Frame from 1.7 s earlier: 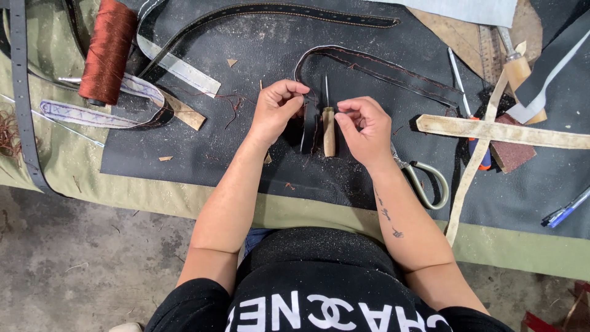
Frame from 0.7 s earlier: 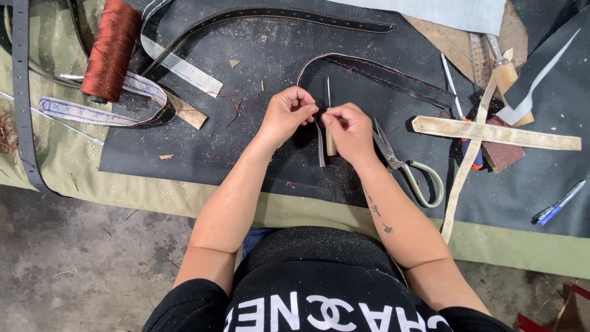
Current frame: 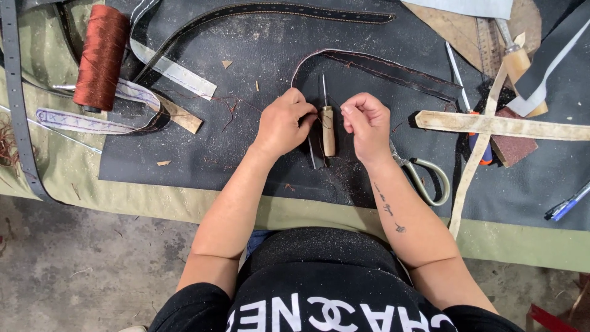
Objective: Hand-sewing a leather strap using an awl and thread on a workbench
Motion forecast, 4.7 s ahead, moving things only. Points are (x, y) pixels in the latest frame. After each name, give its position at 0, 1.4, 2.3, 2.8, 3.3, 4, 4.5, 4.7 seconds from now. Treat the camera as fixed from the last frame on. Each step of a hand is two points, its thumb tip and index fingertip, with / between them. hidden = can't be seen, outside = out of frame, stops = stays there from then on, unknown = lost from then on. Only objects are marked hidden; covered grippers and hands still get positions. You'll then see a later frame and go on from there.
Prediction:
strand of red thread: (332, 108) (343, 106) (342, 107) (319, 110) (321, 112) (314, 124) (319, 113) (352, 112)
left hand: (312, 115)/(314, 112) (316, 103)/(314, 105) (313, 121)/(314, 116) (312, 118)/(311, 117) (308, 112)/(308, 112) (314, 125)/(315, 118) (286, 95)/(286, 89) (296, 97)/(296, 92)
right hand: (344, 106)/(343, 110) (376, 101)/(373, 97) (372, 101)/(368, 97) (314, 133)/(326, 107) (332, 114)/(332, 116) (302, 155)/(301, 121) (339, 112)/(332, 120) (380, 93)/(366, 105)

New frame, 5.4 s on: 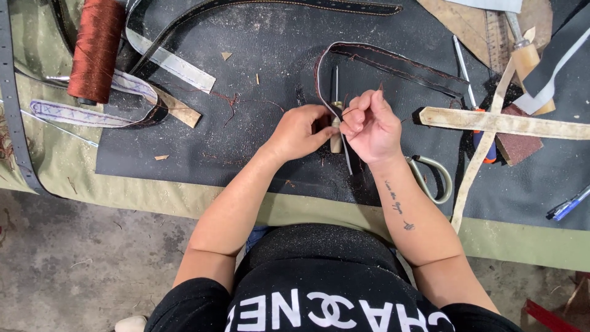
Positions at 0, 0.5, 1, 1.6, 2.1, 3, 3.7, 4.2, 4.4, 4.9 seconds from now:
black leather strap with red stitching: (350, 49) (335, 40) (345, 42) (346, 45) (349, 42) (345, 45) (344, 43) (345, 44) stops
strand of red thread: (355, 110) (340, 83) (325, 95) (327, 99) (309, 86) (315, 107) (319, 107) (317, 114) (316, 118) (314, 122)
left hand: (334, 130)/(330, 123) (280, 78)/(292, 83) (306, 99)/(305, 115) (314, 106)/(313, 124) (261, 83)/(264, 100) (303, 89)/(304, 104) (305, 96)/(305, 101) (306, 97)/(307, 102) (308, 99)/(308, 104) (309, 98)/(307, 111)
right hand: (378, 92)/(363, 107) (398, 82)/(382, 92) (358, 93)/(345, 95) (334, 109)/(333, 109) (353, 94)/(353, 98) (320, 122)/(321, 121) (405, 83)/(384, 72) (329, 123)/(331, 96) (320, 128)/(323, 95) (316, 124)/(320, 115)

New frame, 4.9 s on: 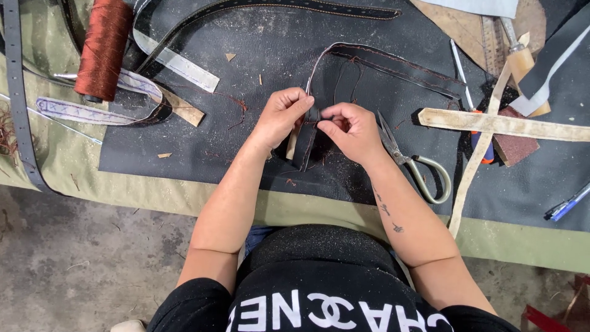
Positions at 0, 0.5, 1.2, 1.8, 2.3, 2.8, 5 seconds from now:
black leather strap with red stitching: (347, 50) (347, 49) (349, 45) (353, 46) (344, 45) (344, 50) (364, 60)
strand of red thread: (316, 121) (319, 128) (317, 114) (302, 79) (268, 82) (263, 72) (257, 85)
left hand: (312, 98)/(309, 111) (313, 97)/(308, 113) (313, 95)/(315, 107) (246, 58)/(250, 59) (250, 59)/(251, 56) (252, 62)/(252, 60) unknown
right hand: (318, 123)/(322, 114) (319, 133)/(337, 149) (319, 123)/(325, 127) (369, 90)/(365, 103) (325, 113)/(328, 121) (323, 116)/(327, 123) (320, 129)/(329, 139)

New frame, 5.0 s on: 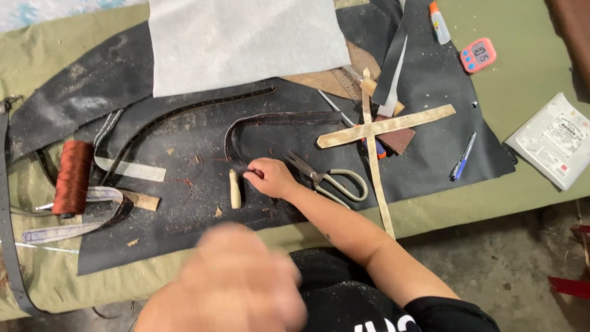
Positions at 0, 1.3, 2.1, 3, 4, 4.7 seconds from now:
black leather strap with red stitching: (256, 119) (237, 116) (226, 116) (230, 119) (239, 119) (239, 120)
wooden-handled awl: (233, 181) (233, 181) (233, 181) (241, 177) (259, 185) (259, 185)
left hand: outside/(292, 316) (228, 172)/(236, 170) (215, 161)/(222, 159) (229, 171)/(233, 169) (229, 179)/(235, 177) (228, 177)/(234, 175)
right hand: (246, 174)/(257, 179) (234, 160)/(238, 166) (297, 174)/(291, 161) (231, 206)/(238, 182) (263, 190)/(257, 176) (262, 189)/(259, 178)

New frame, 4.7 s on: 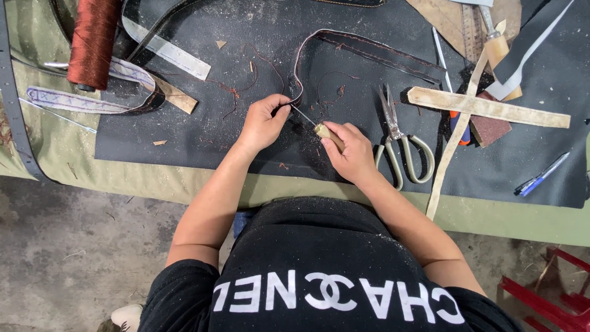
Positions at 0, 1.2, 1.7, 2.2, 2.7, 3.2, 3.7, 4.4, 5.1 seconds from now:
black leather strap with red stitching: (326, 36) (326, 35) (324, 35) (329, 32) (337, 35) (332, 31) (332, 33) (329, 32) (317, 24)
wooden-handled awl: (324, 132) (324, 131) (321, 131) (331, 129) (359, 129) (346, 121) (328, 123) (323, 123) (311, 122)
left hand: (286, 106)/(293, 106) (287, 107)/(294, 105) (287, 107)/(295, 103) (289, 104)/(294, 105) (292, 103)/(296, 105) (290, 103)/(292, 108) (286, 101)/(290, 105) (291, 97)/(295, 91) (293, 103)/(291, 93)
right hand: (325, 137)/(325, 123) (323, 138)/(325, 122) (322, 138)/(322, 121) (323, 140)/(320, 119) (323, 140)/(312, 119) (317, 138)/(306, 116) (312, 129)/(303, 115) (310, 129)/(304, 109) (314, 131)/(311, 112)

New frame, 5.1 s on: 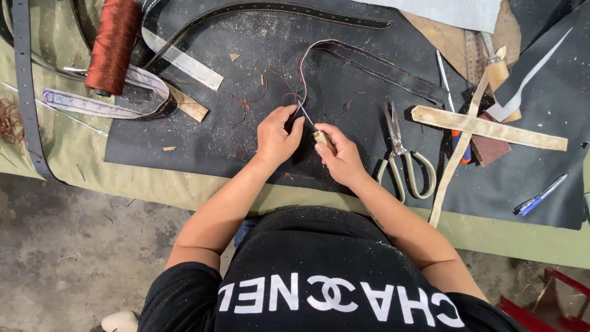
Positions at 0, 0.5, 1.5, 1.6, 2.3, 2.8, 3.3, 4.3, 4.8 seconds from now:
left hand: (300, 118)/(299, 108) (295, 114)/(292, 99) (294, 112)/(296, 110) (294, 112)/(297, 111) (297, 116)/(300, 113) (286, 105)/(288, 93) (292, 108)/(299, 105) (294, 110)/(296, 109) (306, 118)/(291, 98)

